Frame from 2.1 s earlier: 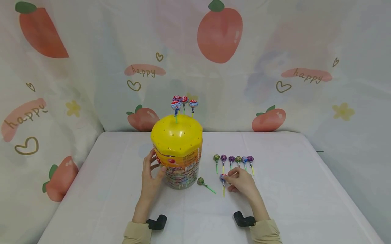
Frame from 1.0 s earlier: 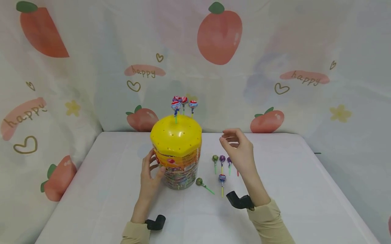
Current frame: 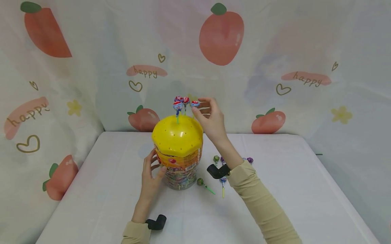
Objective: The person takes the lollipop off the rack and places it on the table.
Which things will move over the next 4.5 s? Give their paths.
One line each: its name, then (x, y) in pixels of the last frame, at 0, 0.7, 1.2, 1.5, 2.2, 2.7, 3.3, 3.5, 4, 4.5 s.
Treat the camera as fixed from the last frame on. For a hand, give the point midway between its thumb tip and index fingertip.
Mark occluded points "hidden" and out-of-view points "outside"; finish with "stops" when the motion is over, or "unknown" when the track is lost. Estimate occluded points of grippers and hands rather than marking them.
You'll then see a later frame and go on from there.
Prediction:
blue lollipop with yellow stick: (194, 106) (194, 105) (198, 102) (207, 106) (225, 140) (232, 163) (232, 179) stops
right hand: (203, 105) (201, 104) (205, 101) (213, 106) (231, 138) (237, 162) (239, 175) (239, 177) (238, 177) (242, 174)

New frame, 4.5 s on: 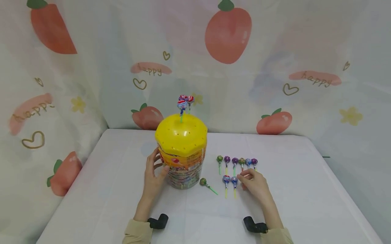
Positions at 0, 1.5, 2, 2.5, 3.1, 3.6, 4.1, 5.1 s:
blue lollipop with green stick: (182, 107) (182, 107) (182, 107) (182, 106) (181, 105) (192, 105) (211, 119) (242, 158)
right hand: (246, 175) (216, 122) (196, 109) (189, 106) (188, 104) (199, 102) (217, 117) (248, 155)

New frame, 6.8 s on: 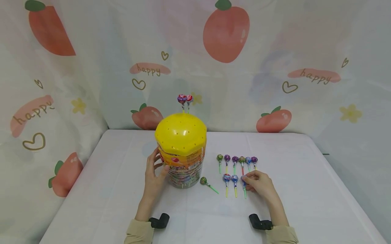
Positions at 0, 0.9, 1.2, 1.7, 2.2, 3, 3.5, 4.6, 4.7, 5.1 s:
right hand: (251, 178) (253, 175) (253, 167) (252, 150) (243, 133) (219, 108) (200, 101) (188, 98) (188, 97) (192, 96)

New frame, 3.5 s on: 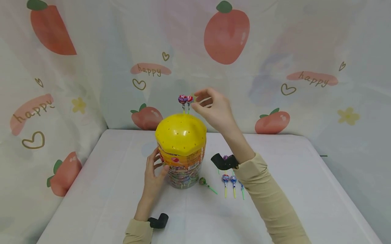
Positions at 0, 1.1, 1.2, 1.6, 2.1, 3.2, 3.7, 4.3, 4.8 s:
purple lollipop with yellow stick: (183, 102) (183, 100) (183, 99) (187, 97) (201, 101) (242, 140) (252, 157) (254, 171) (252, 177)
right hand: (201, 101) (189, 99) (189, 98) (193, 96) (207, 100) (248, 137) (257, 153) (258, 166) (257, 173)

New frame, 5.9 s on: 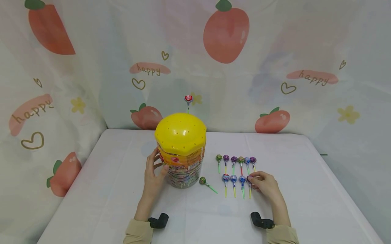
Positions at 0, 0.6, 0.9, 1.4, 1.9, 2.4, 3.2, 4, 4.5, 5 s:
red lollipop with green stick: (188, 100) (188, 100) (188, 100) (188, 100) (188, 100) (188, 100) (189, 100) (189, 99) (194, 95) (212, 105)
right hand: (256, 177) (257, 168) (257, 157) (251, 141) (237, 121) (220, 105) (198, 98) (195, 98) (200, 95) (217, 104)

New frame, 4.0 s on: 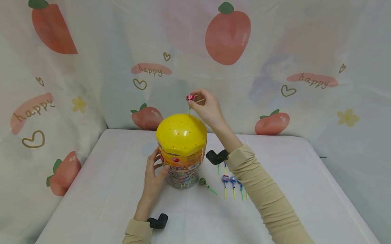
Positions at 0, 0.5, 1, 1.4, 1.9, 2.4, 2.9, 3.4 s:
red lollipop with green stick: (190, 100) (196, 96) (213, 106) (228, 126) (245, 141) (257, 157) (259, 172) (256, 182)
right hand: (196, 99) (202, 96) (218, 105) (233, 123) (251, 139) (262, 154) (264, 170) (263, 180)

